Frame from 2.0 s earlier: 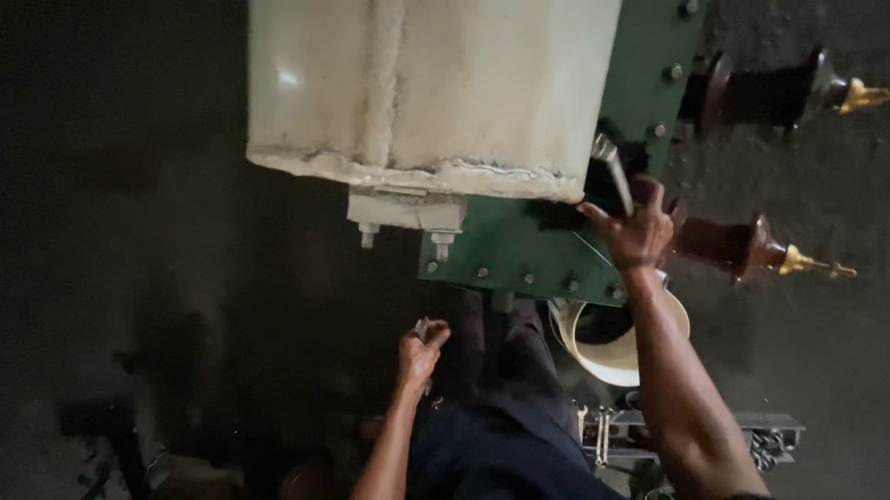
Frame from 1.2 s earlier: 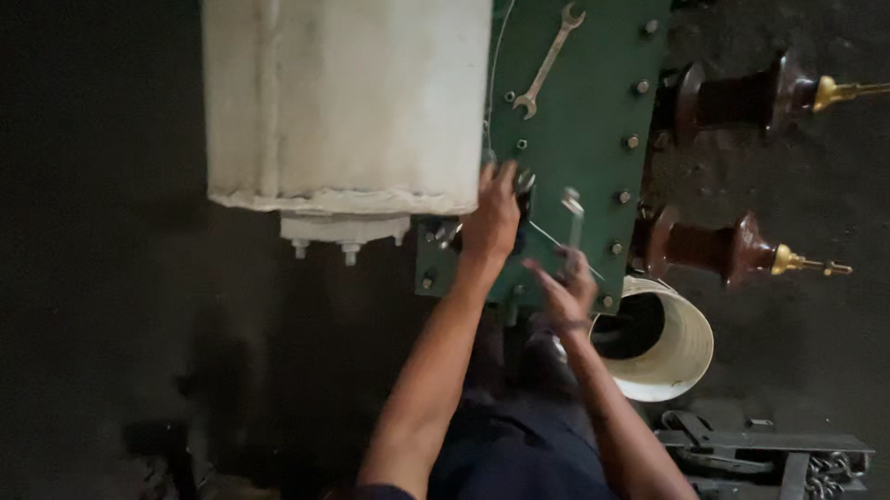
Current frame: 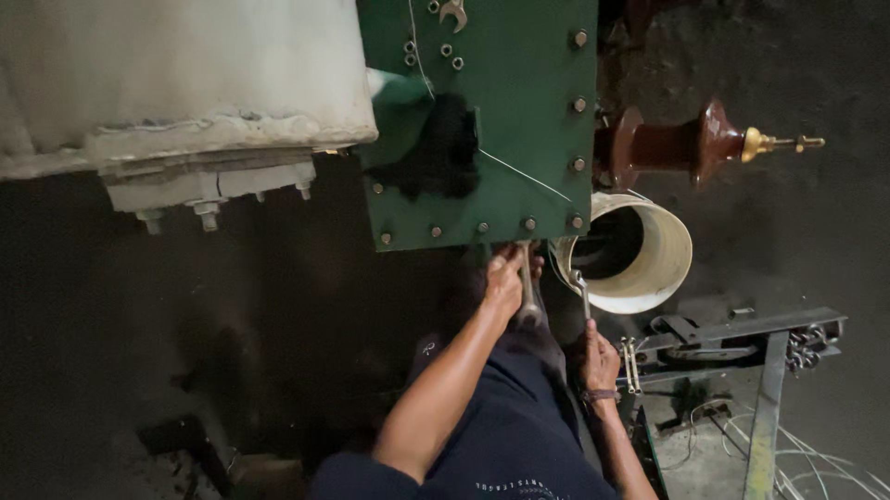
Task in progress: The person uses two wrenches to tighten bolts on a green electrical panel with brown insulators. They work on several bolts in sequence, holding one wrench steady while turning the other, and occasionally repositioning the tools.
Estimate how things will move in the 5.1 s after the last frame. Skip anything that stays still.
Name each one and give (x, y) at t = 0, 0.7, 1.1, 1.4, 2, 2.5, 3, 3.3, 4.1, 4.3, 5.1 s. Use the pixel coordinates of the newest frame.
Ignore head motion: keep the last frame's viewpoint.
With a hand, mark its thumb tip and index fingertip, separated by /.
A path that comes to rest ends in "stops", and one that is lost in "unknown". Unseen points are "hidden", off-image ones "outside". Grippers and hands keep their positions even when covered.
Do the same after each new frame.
long silver ring wrench: (591, 347) (591, 355) (576, 297) (581, 281) (565, 233) (571, 297) (595, 253) (580, 286) (526, 189) (523, 190) (536, 198)
silver open-end wrench: (527, 282) (560, 253) (551, 258) (545, 255) (546, 256) (541, 268) (541, 264) (512, 275) (524, 270) hidden hidden
left hand: (523, 247)/(529, 241) (536, 232)/(534, 220) (518, 224)/(526, 220) (525, 216)/(526, 214) (497, 222)/(512, 216) (508, 229)/(518, 235) (509, 231)/(509, 229) (507, 228)/(510, 234) (514, 233)/(517, 233) (530, 250)/(524, 237) (544, 252)/(533, 217)
right hand: (594, 326)/(581, 351) (596, 339)/(589, 343) (562, 285)/(564, 288) (557, 267)/(575, 281) (569, 229)/(610, 231) (575, 296)/(580, 323) (589, 239)/(577, 214) (564, 275)/(580, 300) (513, 190)/(529, 199) (515, 188)/(529, 199) (532, 197)/(541, 207)

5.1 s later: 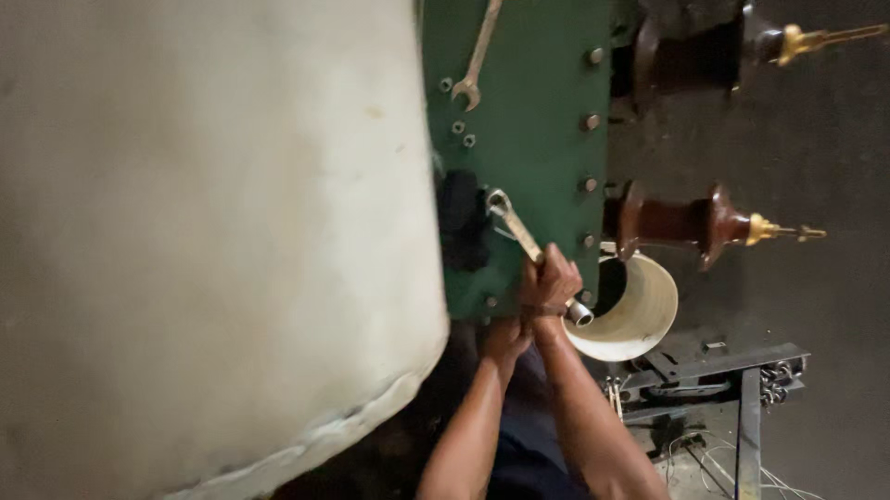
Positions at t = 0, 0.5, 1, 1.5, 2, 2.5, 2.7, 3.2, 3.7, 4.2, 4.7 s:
long silver ring wrench: (538, 257) (544, 253) (542, 252) (531, 251) (526, 251) (512, 240) (547, 280) (612, 406) (595, 395) (621, 399) (622, 391)
silver open-end wrench: hidden hidden hidden (443, 278) (437, 175) (427, 364) (453, 377) (517, 327) (502, 335) (497, 343) (569, 323)
left hand: (544, 308)/(531, 271) (538, 295)/(521, 265) (545, 294)/(536, 277) (457, 266)/(455, 256) (450, 139)/(445, 117) (442, 319)/(446, 317) (467, 344)/(472, 335) (506, 304)/(502, 297) (489, 294)/(487, 286) (489, 301)/(490, 307) (552, 302)/(553, 292)
right hand: (533, 256)/(544, 267) (534, 250)/(549, 264) (536, 251)/(548, 262) (524, 243)/(536, 257) (520, 241)/(530, 252) (505, 240)/(523, 247) (538, 284)/(541, 286) (613, 394)/(605, 405) (590, 380)/(590, 400) (615, 383)/(615, 390) (619, 376)/(617, 382)

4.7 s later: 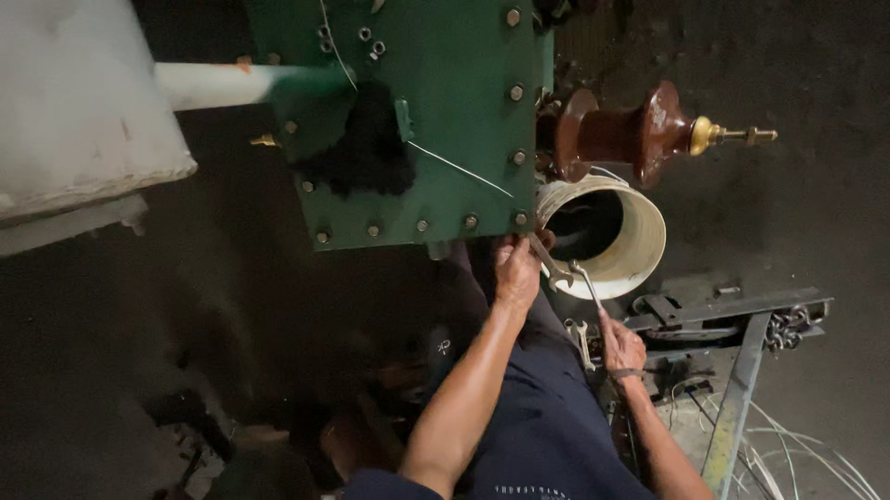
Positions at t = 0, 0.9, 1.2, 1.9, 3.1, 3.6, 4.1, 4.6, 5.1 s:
long silver ring wrench: (608, 328) (569, 284) (626, 230) (605, 258) (593, 260) (595, 277) (636, 224) (584, 238) (580, 230)
silver open-end wrench: (544, 257) (526, 264) (524, 266) (526, 261) (531, 261) (525, 262) (523, 258) (550, 251) (553, 253)
left hand: (526, 236)/(527, 226) (519, 215)/(516, 221) (519, 218)/(519, 230) (522, 213)/(525, 224) (534, 215)/(532, 218) (525, 232)/(533, 233) (534, 229)/(549, 236) (540, 221)/(545, 219) (547, 217)/(550, 221)
right hand: (603, 313)/(605, 319) (558, 280)/(580, 290) (591, 248)/(637, 260) (579, 254)/(609, 290) (568, 233)/(578, 259) (582, 253)/(592, 268) (591, 220)/(622, 210) (554, 231)/(568, 243) (548, 225)/(561, 234)

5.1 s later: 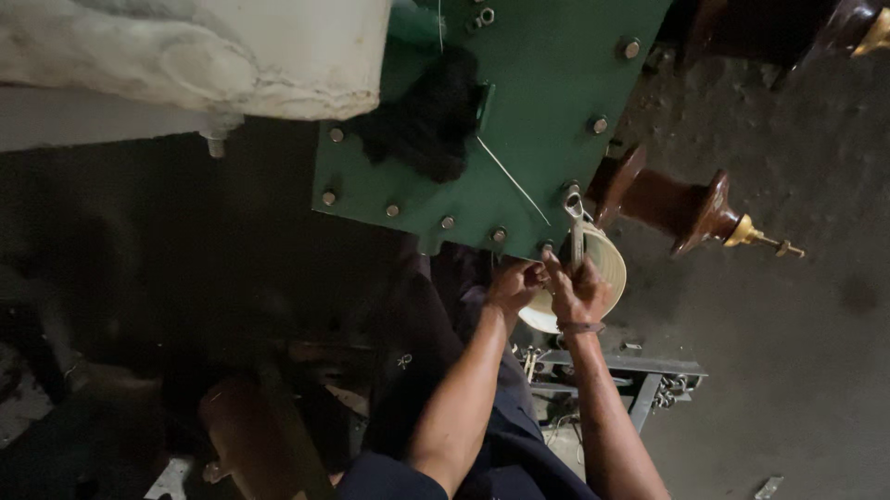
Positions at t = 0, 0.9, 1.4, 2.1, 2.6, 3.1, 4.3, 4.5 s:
long silver ring wrench: (577, 271) (579, 284) (583, 282) (587, 296) (589, 297) (593, 311) (533, 364) (522, 386)
silver open-end wrench: (535, 281) (543, 284) (545, 289) (546, 285) (545, 285) (482, 301) (440, 285) (447, 262)
left hand: (541, 245)/(542, 250) (539, 227)/(545, 232) (546, 238)/(551, 238) (534, 241)/(537, 253) (532, 234)/(537, 249) (508, 299)/(499, 296) (450, 242)/(458, 251) (456, 231)/(456, 243)
right hand: (549, 257)/(557, 268) (560, 272)/(567, 294) (560, 268)/(566, 283) (565, 282)/(571, 293) (568, 286)/(578, 306) (572, 296)/(582, 315) (519, 349)/(524, 360) (510, 367)/(515, 388)

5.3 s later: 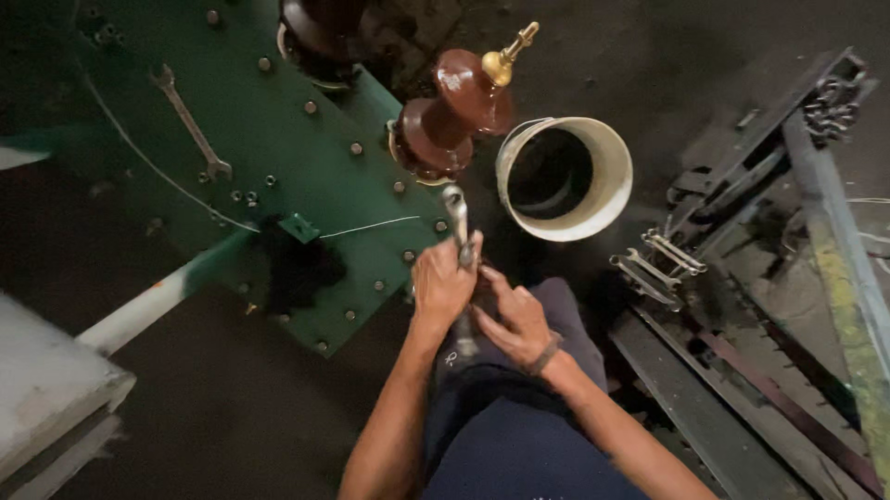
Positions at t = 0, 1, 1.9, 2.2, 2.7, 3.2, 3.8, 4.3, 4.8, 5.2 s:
long silver ring wrench: (463, 268) (363, 131) (397, 120) (412, 108) (387, 122) (375, 119) (369, 114) (371, 113) outside outside
silver open-end wrench: (434, 281) hidden hidden (387, 120) (356, 163) (347, 164) (343, 155) (369, 121) outside outside
white plastic bucket: (565, 178) (565, 178) (548, 190) (554, 176) (560, 176) (627, 158) (736, 106) (740, 97) stops
left hand: (477, 235)/(466, 250) (368, 116)/(364, 131) (398, 96)/(393, 112) (403, 88)/(395, 94) (389, 112)/(375, 127) (377, 115)/(367, 122) (362, 108)/(357, 112) (393, 88)/(390, 83) outside outside
right hand: (478, 313)/(484, 273) (604, 153)/(606, 175) (481, 138)/(493, 166) (498, 176)/(501, 152) (540, 215)/(556, 221) (635, 174)/(650, 194) (746, 128)/(757, 131) (668, 199)/(669, 197) outside outside

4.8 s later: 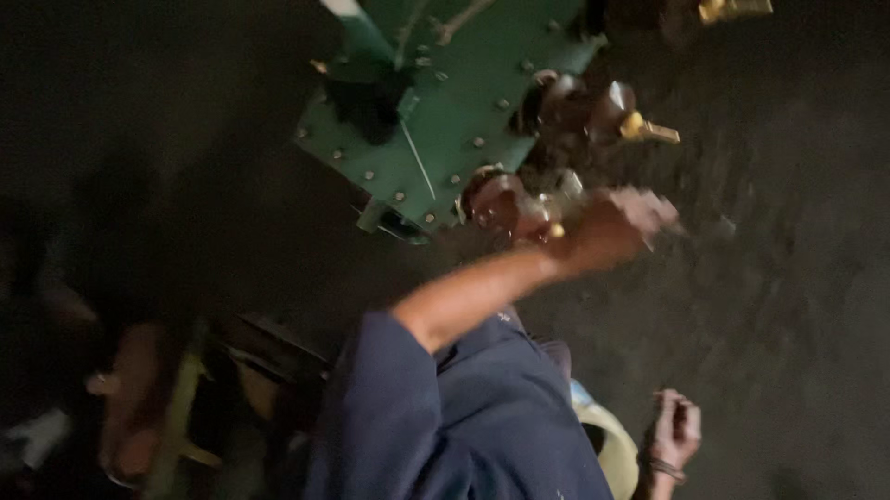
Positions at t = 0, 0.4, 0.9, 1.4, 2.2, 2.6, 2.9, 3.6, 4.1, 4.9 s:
long silver ring wrench: (633, 215) (637, 239) (593, 236) (695, 205) (634, 207) (621, 183) (661, 131) (673, 119) (668, 122) (656, 118)
silver open-end wrench: (619, 212) (626, 208) (552, 221) (469, 252) (494, 275) (516, 222) (538, 160) (494, 152) (490, 151) (519, 151)
left hand: (655, 222)/(658, 216) (635, 180)/(656, 191) (549, 190)/(562, 184) (442, 229)/(435, 217) (461, 245)/(468, 244) (478, 210)/(485, 206) (508, 156)/(516, 151) (479, 152)/(467, 153) (470, 142)/(458, 145) (515, 145)/(512, 140)
right hand: (674, 393)/(672, 392) (651, 263)/(633, 251) (591, 233)/(583, 239) (692, 200)/(686, 218) (629, 202)/(638, 224) (617, 180)/(629, 200) (651, 124)/(661, 141) (670, 116)/(687, 133) (662, 121)/(681, 136) (650, 118)/(668, 132)

